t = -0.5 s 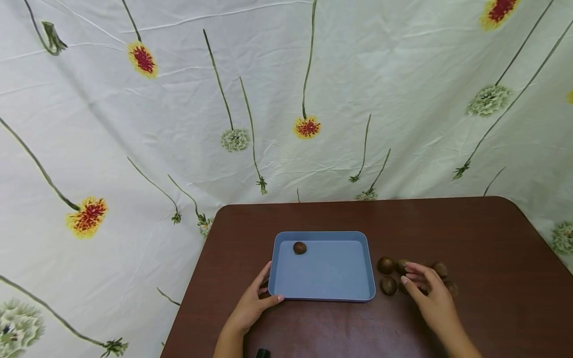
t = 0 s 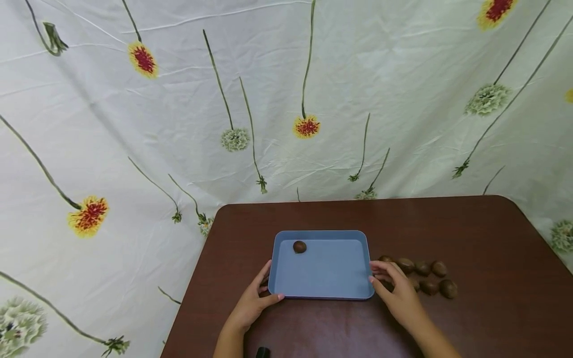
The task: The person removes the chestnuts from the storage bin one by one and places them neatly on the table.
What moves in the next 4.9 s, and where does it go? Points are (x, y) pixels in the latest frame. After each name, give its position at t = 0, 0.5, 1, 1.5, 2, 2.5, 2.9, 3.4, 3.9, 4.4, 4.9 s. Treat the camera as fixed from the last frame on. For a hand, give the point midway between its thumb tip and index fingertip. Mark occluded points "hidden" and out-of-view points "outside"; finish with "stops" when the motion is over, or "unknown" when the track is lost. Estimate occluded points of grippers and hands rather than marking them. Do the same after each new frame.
brown chestnut: (300, 247) (300, 247) (300, 247) (300, 247) (300, 247) (300, 249) (301, 251) (304, 250) (308, 248) (329, 247) (365, 246)
right hand: (356, 269) (323, 271) (307, 263) (296, 250) (290, 246) (285, 249) (287, 251) (288, 250) (294, 248) (315, 245) (351, 244)

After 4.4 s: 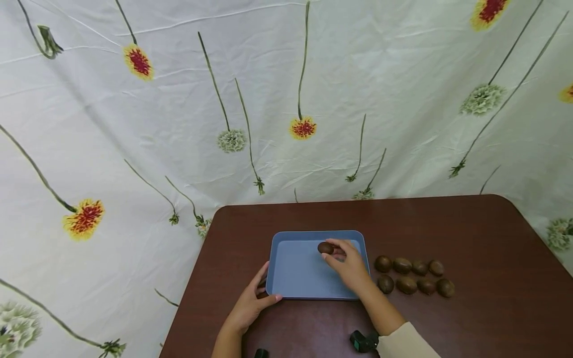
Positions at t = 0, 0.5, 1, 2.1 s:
brown chestnut: (326, 248) (362, 246) (411, 251) (465, 284)
right hand: (312, 246) (348, 244) (397, 247) (452, 276)

